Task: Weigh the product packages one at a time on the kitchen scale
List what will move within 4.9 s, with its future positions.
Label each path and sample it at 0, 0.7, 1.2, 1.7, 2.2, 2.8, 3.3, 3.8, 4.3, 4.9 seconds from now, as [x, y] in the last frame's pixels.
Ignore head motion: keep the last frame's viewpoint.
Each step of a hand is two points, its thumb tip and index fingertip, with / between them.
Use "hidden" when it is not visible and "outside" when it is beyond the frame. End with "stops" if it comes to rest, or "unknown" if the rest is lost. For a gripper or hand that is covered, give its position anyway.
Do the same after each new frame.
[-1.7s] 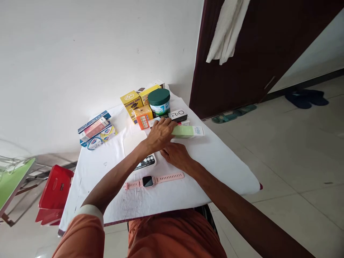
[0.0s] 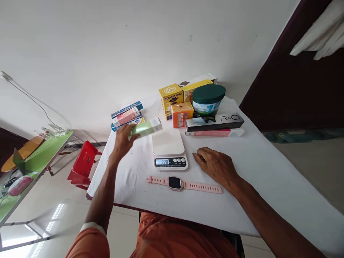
light green toothpaste box: [145, 129] [131, 119] [128, 120] stops
black and white R&O box: [214, 122] [214, 122] [217, 119] [195, 124] [169, 140] [165, 142] [170, 142] [142, 129] [127, 111] [125, 111]
left hand: [138, 133]/[138, 126] [137, 122]/[134, 112] [214, 128]/[206, 121] [186, 132]/[185, 121] [164, 147]/[162, 133] [154, 137]/[152, 131] [166, 148]/[161, 133] [139, 133]/[138, 125] [124, 114]/[124, 110] [205, 132]/[210, 123]
right hand: [196, 152]/[201, 162] [196, 152]/[200, 160] [196, 152]/[197, 156] [197, 152]/[198, 157] [196, 152]/[200, 159] [198, 145]/[205, 153] [196, 146]/[199, 152] [194, 146]/[200, 154] [196, 145]/[200, 152] [197, 144]/[195, 146]

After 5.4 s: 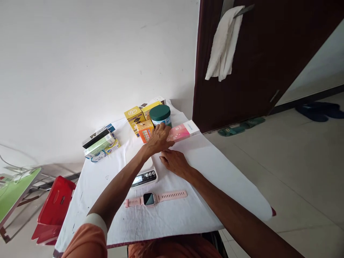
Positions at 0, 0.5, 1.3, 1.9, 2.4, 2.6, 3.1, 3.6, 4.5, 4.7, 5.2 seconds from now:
pink toothpaste box: [180, 133] [138, 159] [133, 161] [117, 150] [96, 140] [95, 162] stops
left hand: [171, 142]/[171, 133] [132, 167]/[133, 155] [119, 160]/[116, 152] [116, 156]/[113, 147] [102, 142]/[96, 133] [123, 137]/[118, 125] [105, 142]/[92, 136] [107, 160]/[102, 152] [150, 133]/[138, 126] [156, 128]/[143, 124] [148, 135]/[136, 126]

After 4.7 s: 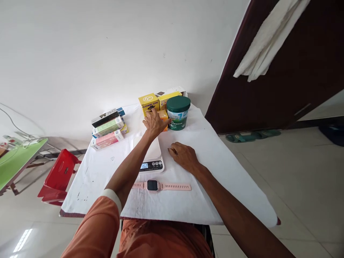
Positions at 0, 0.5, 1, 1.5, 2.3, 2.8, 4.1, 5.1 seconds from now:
orange soap pack: [162, 120] [156, 121] [142, 140] [141, 141] [142, 141] [103, 145] [101, 148] [101, 148]
green lidded tub: [178, 113] [178, 113] [178, 113] [178, 113] [178, 113] [178, 113] [175, 115] [136, 140]
left hand: [171, 118]/[157, 112] [161, 123]/[150, 112] [148, 142]/[135, 130] [141, 142]/[125, 128] [146, 146]/[139, 130] [105, 148]/[100, 141] [122, 146]/[127, 146] [124, 145]/[128, 147]
right hand: [172, 148]/[173, 153] [171, 148]/[173, 154] [171, 149]/[173, 154] [171, 149]/[173, 154] [170, 149]/[174, 155] [170, 149]/[175, 155] [166, 118]/[185, 108] [133, 146]/[143, 126]

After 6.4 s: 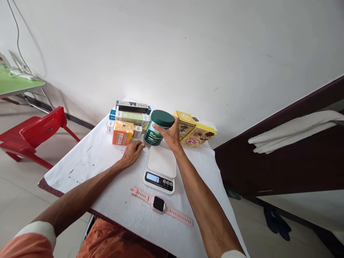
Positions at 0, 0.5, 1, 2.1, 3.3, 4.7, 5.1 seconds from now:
green lidded tub: [159, 127] [163, 122] [134, 139] [104, 126] stops
yellow COME ON box: [184, 123] [184, 123] [184, 123] [184, 123] [175, 126] [177, 145] [177, 145]
left hand: [144, 143]/[143, 148] [142, 145]/[144, 143] [103, 149]/[105, 150] [104, 141]/[101, 125] [139, 150]/[140, 149] stops
right hand: [154, 124]/[170, 114] [156, 120]/[173, 111] [127, 143]/[146, 124] [107, 144]/[121, 131] [171, 121]/[184, 115] [211, 138]/[219, 126] [181, 149]/[202, 122]

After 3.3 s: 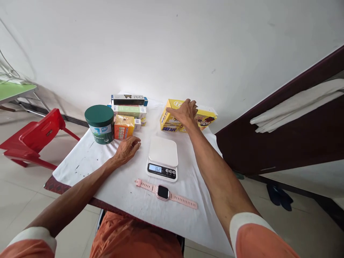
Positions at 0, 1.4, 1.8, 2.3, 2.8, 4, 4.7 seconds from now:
yellow COME ON box: [173, 115] [175, 134] [175, 134] [172, 127] [156, 107] [160, 98] [160, 98]
yellow cookie box: [202, 119] [202, 119] [202, 119] [202, 119] [202, 119] [204, 119] [171, 143]
right hand: [168, 111]/[181, 103] [209, 123]/[216, 110] [180, 138]/[199, 108] [173, 129]/[180, 108] [153, 108]/[166, 93] [200, 117]/[205, 108] [167, 139]/[167, 119]

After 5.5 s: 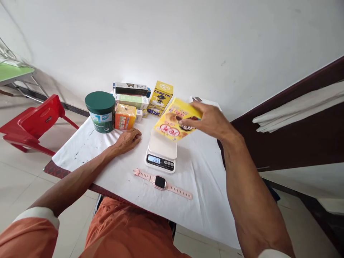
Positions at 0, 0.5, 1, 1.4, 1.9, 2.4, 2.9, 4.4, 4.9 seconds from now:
yellow cookie box: [177, 120] [160, 106] [165, 105] stops
white Super Meal box: [205, 102] [205, 102] [205, 102] [200, 107] [213, 113] [169, 130] [173, 131] [104, 142] [113, 139]
left hand: [139, 139]/[140, 137] [138, 139]/[140, 137] [139, 138]/[140, 137] [139, 138]/[141, 137] [138, 140]/[140, 138] [137, 153]/[139, 145] [117, 173]/[115, 149] [137, 182]/[134, 190] [146, 171]/[146, 158]
right hand: [179, 121]/[183, 113] [161, 110]/[159, 100] [175, 105]/[178, 93] [196, 113]/[201, 97] [212, 117]/[219, 101] [171, 134]/[171, 112] [172, 136]/[173, 111] [110, 151]/[104, 129] [129, 125]/[132, 99]

